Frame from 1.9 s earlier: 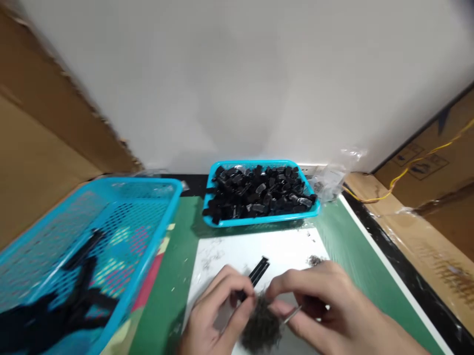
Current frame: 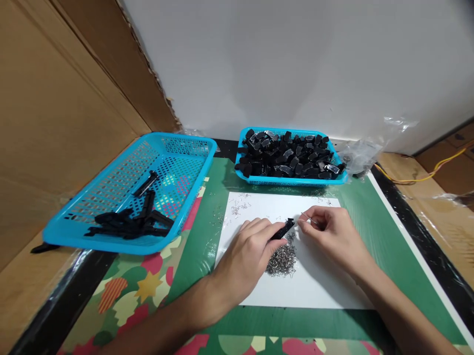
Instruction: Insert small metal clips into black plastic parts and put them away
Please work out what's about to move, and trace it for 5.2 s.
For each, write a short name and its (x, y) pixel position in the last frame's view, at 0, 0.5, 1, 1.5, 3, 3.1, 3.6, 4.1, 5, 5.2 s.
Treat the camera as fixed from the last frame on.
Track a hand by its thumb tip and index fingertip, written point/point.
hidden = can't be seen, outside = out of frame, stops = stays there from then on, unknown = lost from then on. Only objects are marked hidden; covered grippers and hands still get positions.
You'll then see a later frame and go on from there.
long black plastic part: (283, 230) (283, 230) (283, 230) (284, 232) (278, 219) stops
thin metal pin tool: (307, 223) (307, 225) (304, 224) hidden hidden hidden hidden hidden (295, 230) (295, 233)
left hand: (283, 239)/(288, 228) (285, 240)/(289, 228) (285, 240)/(291, 228) (287, 241)/(291, 230) (280, 230)/(281, 222) (280, 228)/(280, 224) (280, 229)/(282, 226) (281, 231)/(286, 227) (283, 236)/(287, 239) (281, 234)/(285, 237)
right hand: (300, 222)/(300, 230) (298, 224)/(298, 230) (297, 225)/(297, 235) (309, 210)/(301, 214) (318, 210)/(312, 219) (311, 222)/(307, 227) (303, 227)/(303, 232) (298, 229)/(294, 238) (288, 231)/(288, 237) (291, 234)/(288, 240)

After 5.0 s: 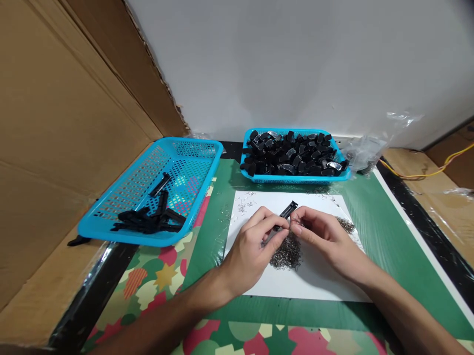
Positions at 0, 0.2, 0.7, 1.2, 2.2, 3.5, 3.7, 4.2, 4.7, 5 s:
long black plastic part: (285, 213) (284, 213) (285, 207) (290, 212) (295, 215) (295, 218) (296, 220) (290, 221) stops
thin metal pin tool: (298, 224) (298, 227) (309, 234) (305, 249) (303, 254) (304, 252) (306, 244) (305, 237) hidden hidden
left hand: (286, 230)/(291, 233) (284, 228)/(288, 231) (282, 226)/(296, 221) (284, 231)/(288, 203) (285, 235)/(296, 207) (287, 231)/(287, 218) (286, 226)/(279, 229) (290, 233)/(287, 226) (283, 229)/(285, 223) (283, 228)/(284, 224)
right hand: (291, 224)/(291, 230) (294, 227)/(291, 233) (303, 227)/(299, 232) (305, 231)/(298, 240) (306, 234)/(299, 241) (302, 233)/(296, 242) (303, 230)/(294, 233) (302, 228)/(295, 230) (312, 210)/(302, 212) (314, 212)/(304, 213)

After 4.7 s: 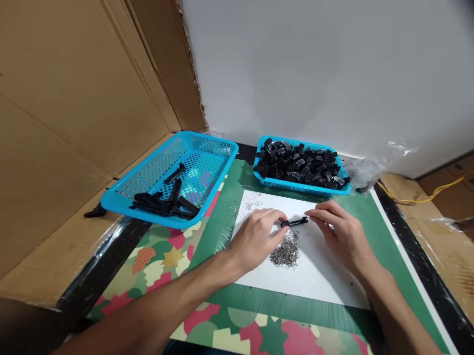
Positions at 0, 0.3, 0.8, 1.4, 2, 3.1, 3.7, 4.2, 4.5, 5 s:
long black plastic part: (175, 174) (175, 174) (175, 174) (175, 174) (175, 174) (175, 174) (175, 174) (175, 174) (175, 174) (181, 163)
left hand: (286, 228)/(288, 223) (286, 228)/(287, 224) (288, 228)/(290, 224) (290, 230)/(292, 225) (289, 231)/(289, 231) (344, 167)/(343, 167) (303, 184)/(301, 186) (177, 170)/(173, 172) (182, 183)/(167, 182) (181, 169)/(172, 167)
right hand: (315, 215)/(305, 215) (316, 217)/(306, 217) (316, 216)/(302, 214) (301, 215)/(301, 205) (298, 221)/(297, 224) (343, 203)/(335, 205) (307, 225)/(303, 226) (310, 228)/(308, 235) (315, 227)/(312, 231) (312, 229)/(309, 235)

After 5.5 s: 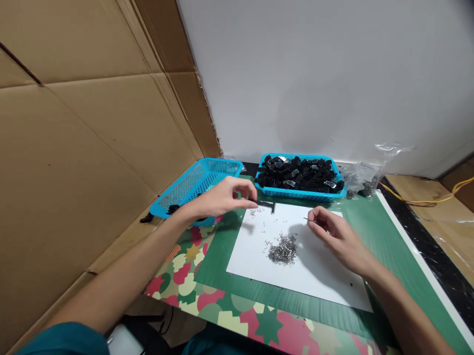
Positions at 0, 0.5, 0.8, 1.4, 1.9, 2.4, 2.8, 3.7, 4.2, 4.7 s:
long black plastic part: (261, 203) (292, 226) (274, 222) (272, 218) (274, 220) (285, 214) (286, 223) (290, 227) stops
thin metal pin tool: (311, 220) (313, 219) (313, 221) (315, 231) (317, 239) (327, 235) (324, 233) (314, 236) stops
left hand: (258, 204)/(253, 202) (295, 216)/(298, 224) (293, 216)/(290, 221) (293, 219)/(289, 225) (294, 220)/(294, 221) (294, 224)/(299, 231) (293, 231)/(301, 222) (295, 238)/(304, 233) (295, 235)/(305, 227) (295, 234)/(304, 233)
right hand: (309, 220)/(311, 229) (303, 217)/(305, 224) (300, 219)/(302, 226) (298, 223)/(297, 226) (297, 224)/(297, 230) (308, 217)/(309, 224) (308, 221)/(312, 231) (304, 226)/(310, 234) (303, 225)/(307, 232) (304, 225)/(305, 233)

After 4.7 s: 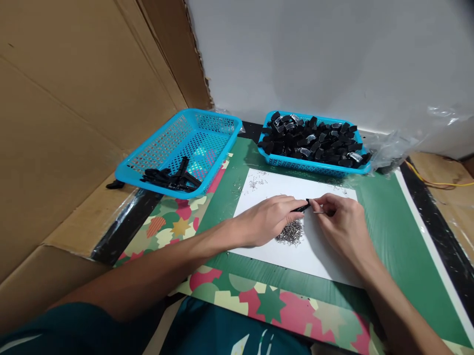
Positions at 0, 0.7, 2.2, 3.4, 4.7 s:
long black plastic part: (300, 208) (302, 207) (289, 181) (297, 186) (302, 193)
thin metal pin tool: (323, 213) (336, 190) (309, 204) (312, 200) (313, 226)
left hand: (304, 214)/(311, 212) (303, 216)/(314, 205) (292, 190)/(294, 189) (299, 202)/(300, 204) (307, 208)/(303, 208)
right hand: (312, 203)/(310, 210) (323, 195)/(323, 197) (303, 209)/(303, 212) (306, 203)/(306, 202) (309, 212)/(300, 204)

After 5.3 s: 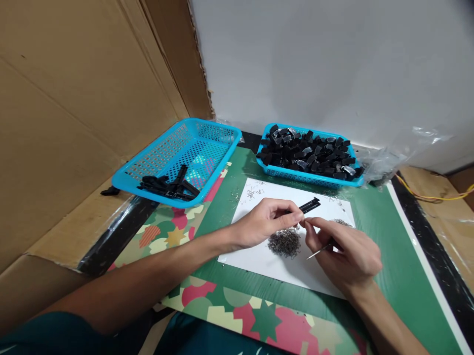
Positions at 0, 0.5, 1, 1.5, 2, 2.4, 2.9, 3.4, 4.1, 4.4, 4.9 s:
long black plastic part: (305, 208) (304, 208) (287, 184) (294, 195) (296, 199) (296, 202) (297, 206) (292, 196) (285, 195) (289, 197) (291, 196)
thin metal pin tool: (318, 252) (326, 251) (319, 232) (314, 220) (313, 220) (307, 223) (324, 218) (314, 222) (299, 226) (304, 229) (303, 227)
left hand: (313, 218)/(303, 227) (313, 219)/(304, 224) (290, 196)/(294, 204) (298, 215)/(303, 216) (301, 220)/(299, 222) (300, 219)/(297, 224) (300, 222)/(297, 229) (301, 222)/(301, 219) (288, 217)/(287, 219) (294, 214)/(290, 219) (289, 213)/(289, 220)
right hand: (312, 225)/(304, 226) (314, 224)/(311, 225) (303, 223)/(303, 223) (307, 221)/(306, 225) (307, 218)/(306, 224) (311, 222)/(306, 227) (317, 217)/(313, 220) (304, 217)/(303, 221) (298, 224)/(290, 219) (303, 222)/(293, 213) (303, 218)/(297, 214)

